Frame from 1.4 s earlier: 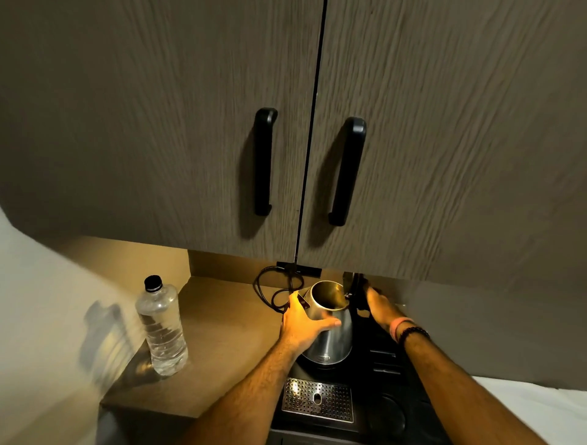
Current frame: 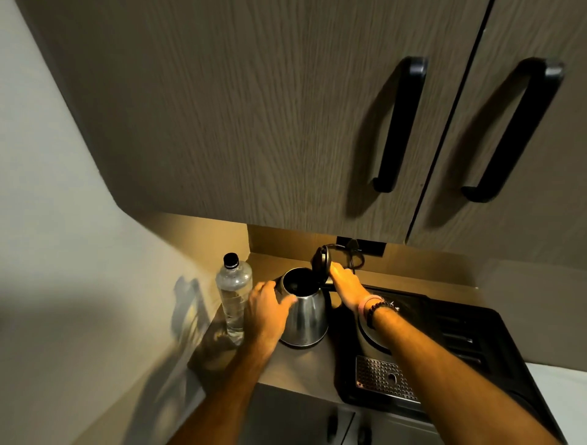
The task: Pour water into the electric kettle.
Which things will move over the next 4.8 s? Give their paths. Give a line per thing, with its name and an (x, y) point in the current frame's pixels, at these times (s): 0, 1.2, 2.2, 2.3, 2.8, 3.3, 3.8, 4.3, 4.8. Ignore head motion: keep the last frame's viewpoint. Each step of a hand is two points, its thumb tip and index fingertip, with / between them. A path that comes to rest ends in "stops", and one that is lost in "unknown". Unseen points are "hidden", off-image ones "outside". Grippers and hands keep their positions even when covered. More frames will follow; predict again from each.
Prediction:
clear plastic water bottle: (235, 298) (235, 298) (237, 298) (238, 298) (244, 328) (239, 337) (237, 341) (240, 342) (242, 343)
small black bottle cap: (231, 260) (261, 314) (262, 353) stops
left hand: (294, 296)/(276, 283) (270, 319)/(263, 307) (261, 285)/(222, 276) (259, 285)/(225, 275) (279, 317)/(266, 282) (276, 329)/(267, 288) (275, 329)/(264, 292) stops
right hand: (328, 280)/(324, 271) (322, 279)/(335, 253) stops

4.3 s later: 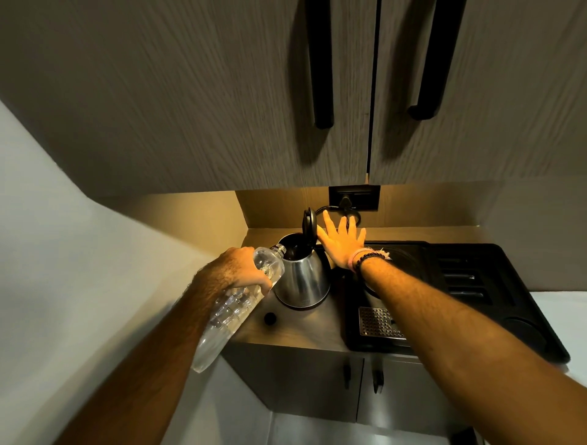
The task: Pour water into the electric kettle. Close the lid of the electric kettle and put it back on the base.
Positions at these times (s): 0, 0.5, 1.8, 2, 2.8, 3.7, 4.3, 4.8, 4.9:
stainless steel electric kettle with black hinged lid: (301, 272) (301, 272) (301, 272) (301, 272) (301, 272) (298, 271) (304, 270) (304, 266) (308, 258)
clear plastic water bottle: (236, 308) (237, 309) (230, 277) stops
small black bottle cap: (270, 318) (270, 318) (270, 318) (269, 316) (211, 237) stops
left hand: (273, 296)/(260, 262) (271, 293)/(257, 260) (256, 294)/(221, 289) (271, 318)/(266, 314) (217, 234)/(208, 232) (227, 235)/(218, 226) (296, 262)/(276, 238) (311, 265)/(262, 241) (316, 259)/(267, 232)
right hand: (314, 235)/(327, 213) (314, 235)/(326, 214) (314, 236)/(327, 214) (314, 234)/(327, 214) (315, 238)/(323, 216) (290, 235)/(307, 212) (321, 256)/(323, 239) (331, 249)/(327, 240) (339, 244)/(333, 230)

